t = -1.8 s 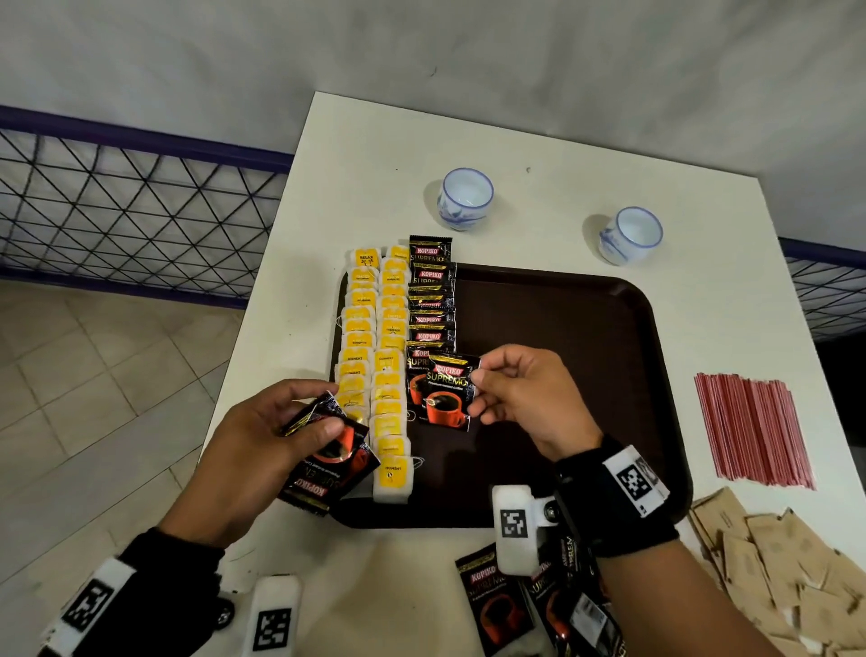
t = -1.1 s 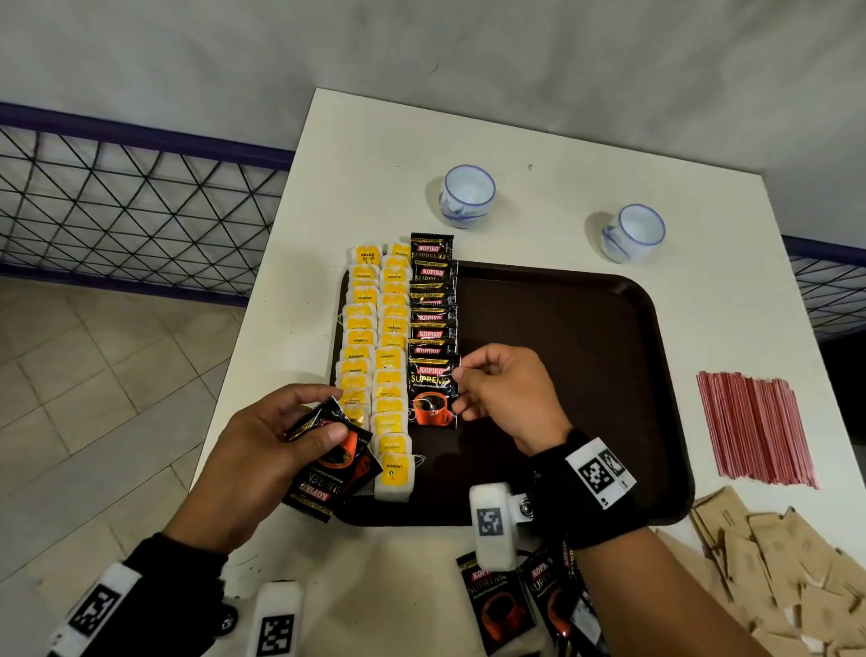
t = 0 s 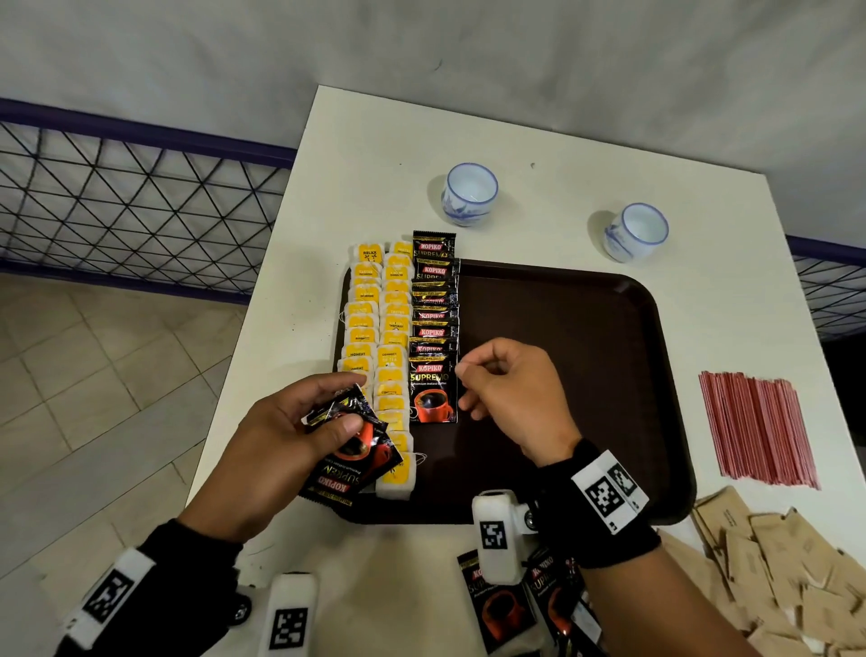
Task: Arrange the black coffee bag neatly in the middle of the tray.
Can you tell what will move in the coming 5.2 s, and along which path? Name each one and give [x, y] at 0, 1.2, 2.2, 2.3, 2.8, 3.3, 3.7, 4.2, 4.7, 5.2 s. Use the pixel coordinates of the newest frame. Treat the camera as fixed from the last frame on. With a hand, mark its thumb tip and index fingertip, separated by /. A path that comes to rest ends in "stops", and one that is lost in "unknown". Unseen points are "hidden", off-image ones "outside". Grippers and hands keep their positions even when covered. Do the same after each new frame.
black coffee sachet: [346, 452] [345, 440] [361, 443] [367, 439] [394, 413] [407, 399] [455, 385] [438, 442] stops
left hand: [355, 419]/[364, 378] [353, 404]/[352, 376] [343, 429]/[347, 419] [342, 428]/[349, 418] [349, 417]/[359, 413] [395, 416]/[393, 423] [407, 459]/[409, 467] [388, 493]/[389, 505] [390, 491]/[388, 501] [431, 521]/[430, 527]
right hand: [460, 366]/[461, 369] [472, 386]/[472, 383] [453, 387]/[459, 386] [454, 388]/[459, 387] [456, 385]/[462, 387] [448, 411]/[438, 394] [487, 385]/[487, 384] [465, 423]/[463, 430] [458, 419]/[462, 423] [504, 439]/[507, 445]

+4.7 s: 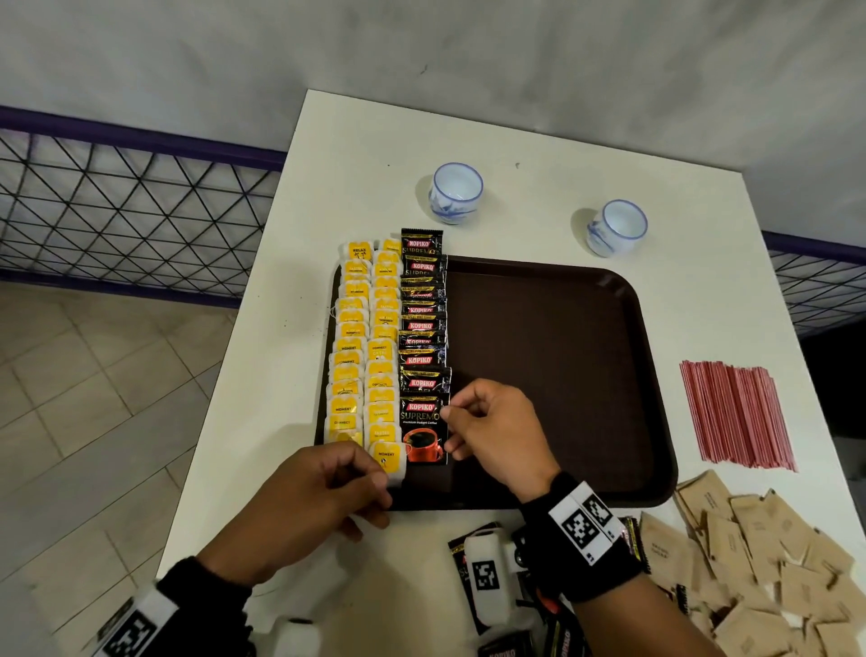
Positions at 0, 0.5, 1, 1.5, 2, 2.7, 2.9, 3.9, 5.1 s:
black coffee sachet: hidden hidden [606, 547] [571, 556] [534, 570] [540, 547] [536, 521] [523, 446] [452, 445]
bunch of black coffee sachets: hidden hidden [528, 580] [521, 591] [510, 600] [507, 576] [505, 564] [333, 507] [306, 492]
left hand: [381, 477]/[380, 487] [421, 504]/[420, 510] [496, 597]/[520, 529] [489, 608]/[500, 522] [518, 624]/[513, 548] [519, 550]/[527, 518] [520, 517]/[531, 502] [339, 489]/[343, 455] [314, 481]/[318, 442]
right hand: [448, 408]/[451, 413] [492, 427]/[495, 432] [596, 573]/[609, 531] [566, 589]/[581, 531] [527, 609]/[546, 538] [539, 581]/[533, 553] [532, 550]/[531, 539] [540, 457]/[536, 428] [483, 417]/[470, 413]

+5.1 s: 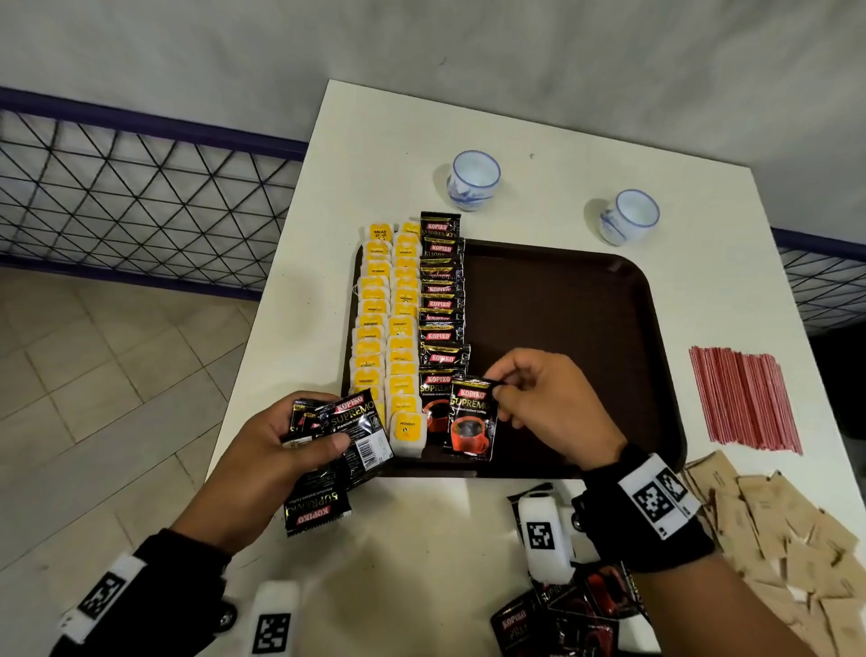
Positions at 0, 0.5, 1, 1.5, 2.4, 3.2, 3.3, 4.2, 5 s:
black coffee sachet: [471, 417] [447, 428] stops
bunch of black coffee sachets: [334, 454] [348, 446] [388, 423] [453, 404] [366, 342] [350, 365] [349, 368] [356, 359] [425, 302]
black coffee sachet: hidden hidden hidden hidden [521, 223] [484, 220] [482, 221] [483, 225] [514, 150]
left hand: [343, 444]/[345, 408] [358, 438]/[361, 400] [398, 409]/[397, 376] [488, 419]/[495, 352] [395, 341]/[401, 306] [378, 362]/[382, 331] [377, 364]/[379, 334] [383, 356]/[387, 326] [454, 277]/[447, 272]
right hand: [501, 391]/[489, 386] [475, 401]/[474, 394] [478, 381]/[484, 383] [477, 379]/[489, 379] [540, 234]/[538, 224] [497, 225]/[498, 211] [497, 225]/[499, 211] [497, 222]/[501, 211] [473, 337]/[450, 314]

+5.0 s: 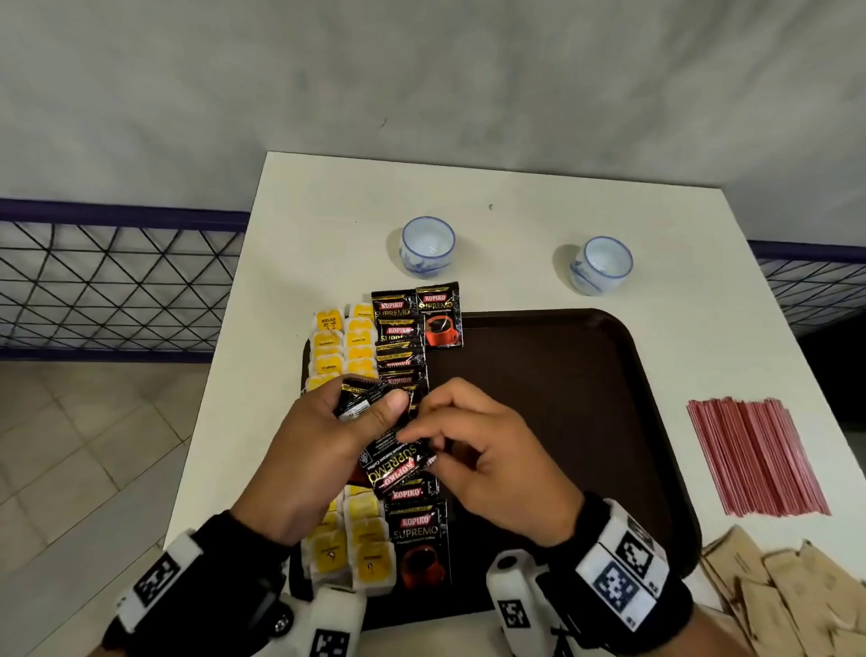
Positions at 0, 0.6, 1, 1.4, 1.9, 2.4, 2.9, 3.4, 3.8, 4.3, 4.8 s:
bunch of black coffee sachets: [372, 423] [336, 445] [311, 467] [317, 469] [315, 469] [326, 458] [363, 420] [354, 395] [326, 422] [324, 439] [327, 436]
black coffee sachet: [392, 455] [475, 326] [455, 328] [448, 327] [442, 327] [441, 314] stops
black coffee sachet: hidden [336, 448] [309, 471] [315, 472] [315, 472] [324, 463] [401, 424] [422, 389] [463, 339] [443, 343] [443, 344]
left hand: [401, 394]/[398, 377] [358, 406]/[372, 402] [330, 440]/[344, 424] [338, 440]/[353, 425] [337, 437]/[351, 422] [323, 446]/[357, 413] [386, 412]/[393, 387] [374, 401]/[385, 379] [334, 440]/[350, 405] [333, 452]/[346, 418] [335, 449]/[349, 416]
right hand: [435, 453]/[402, 435] [500, 318]/[506, 305] [477, 316]/[475, 309] [470, 313]/[472, 306] [463, 311]/[464, 303] [468, 305]/[473, 292] [422, 410]/[427, 401] [446, 378]/[448, 373] [485, 335]/[488, 331] [466, 334]/[468, 335] [466, 336]/[470, 337]

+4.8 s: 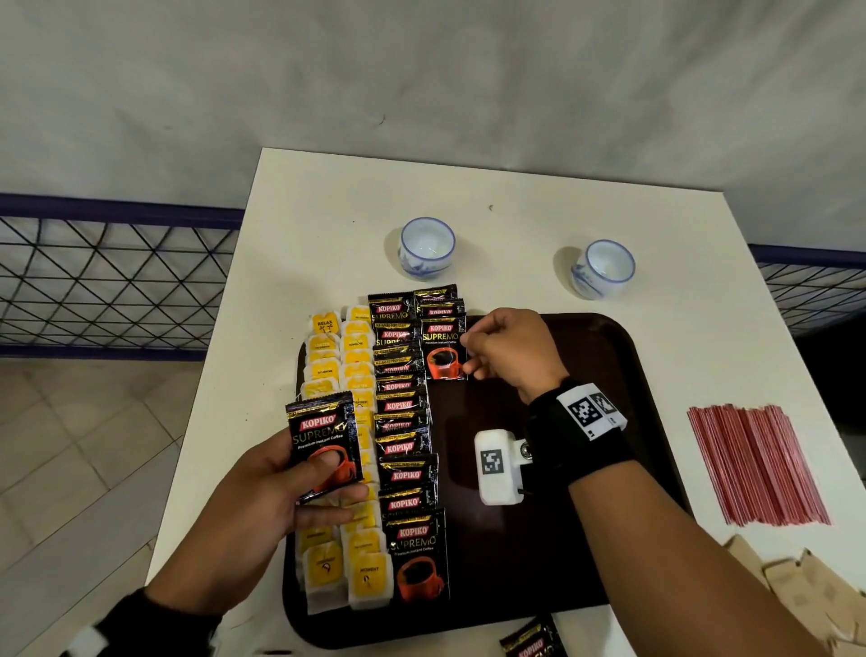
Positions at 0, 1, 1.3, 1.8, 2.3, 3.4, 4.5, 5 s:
bunch of black coffee sachets: [323, 444] [450, 391] [457, 366] [446, 370] [444, 363] stops
left hand: [332, 458]/[346, 423] [397, 470]/[404, 452] [373, 554]/[386, 541] [391, 607]/[406, 593] outside outside outside outside
right hand: [466, 340]/[471, 342] [469, 392]/[478, 392] [480, 365]/[484, 362] [467, 363]/[473, 363] [629, 604]/[633, 603] outside outside outside

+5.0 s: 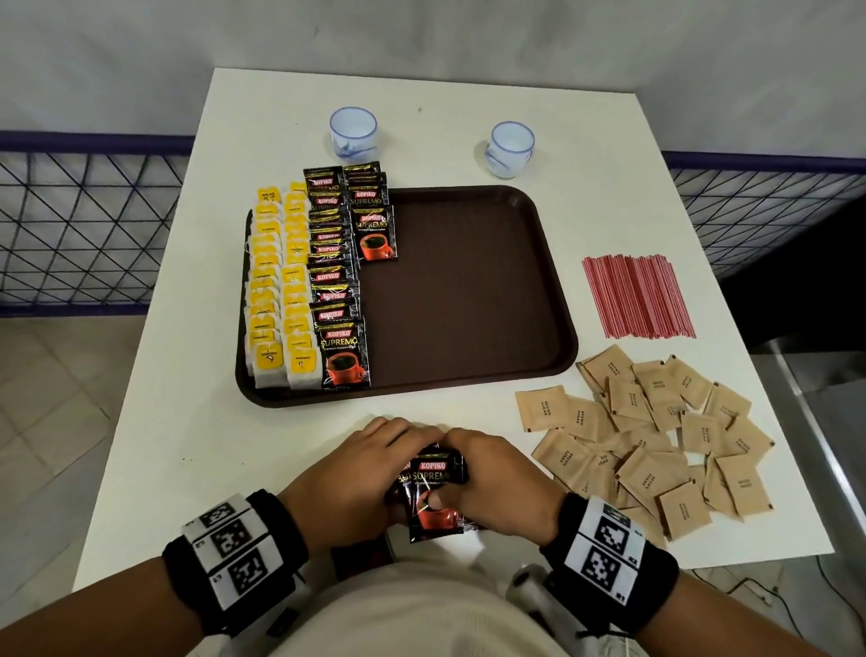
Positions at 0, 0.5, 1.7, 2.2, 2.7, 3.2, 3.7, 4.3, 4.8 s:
bunch of black coffee sachets: [433, 493] [438, 457] [338, 276] [305, 295] [308, 303] [309, 303] [304, 281] [311, 266] [288, 284]
black coffee sachet: hidden [466, 454] [390, 279] [394, 236] [378, 244] [376, 249] [368, 237] stops
black coffee sachet: hidden hidden [387, 334] [348, 342] [349, 350] [349, 351] [350, 328] [389, 281] [410, 265]
left hand: [415, 510]/[445, 432] [414, 502]/[429, 400] [364, 326]/[363, 281] [328, 341]/[327, 304] [332, 352]/[330, 312] [331, 353]/[331, 313] [327, 327]/[326, 296] [325, 293]/[333, 275] [302, 305]/[311, 287]
right hand: [429, 497]/[427, 447] [455, 459]/[457, 438] [410, 281]/[412, 279] [414, 229]/[414, 225] [397, 235]/[397, 234] [393, 236]/[397, 239] [385, 239]/[392, 245] [406, 291]/[407, 280] [431, 242]/[425, 237]

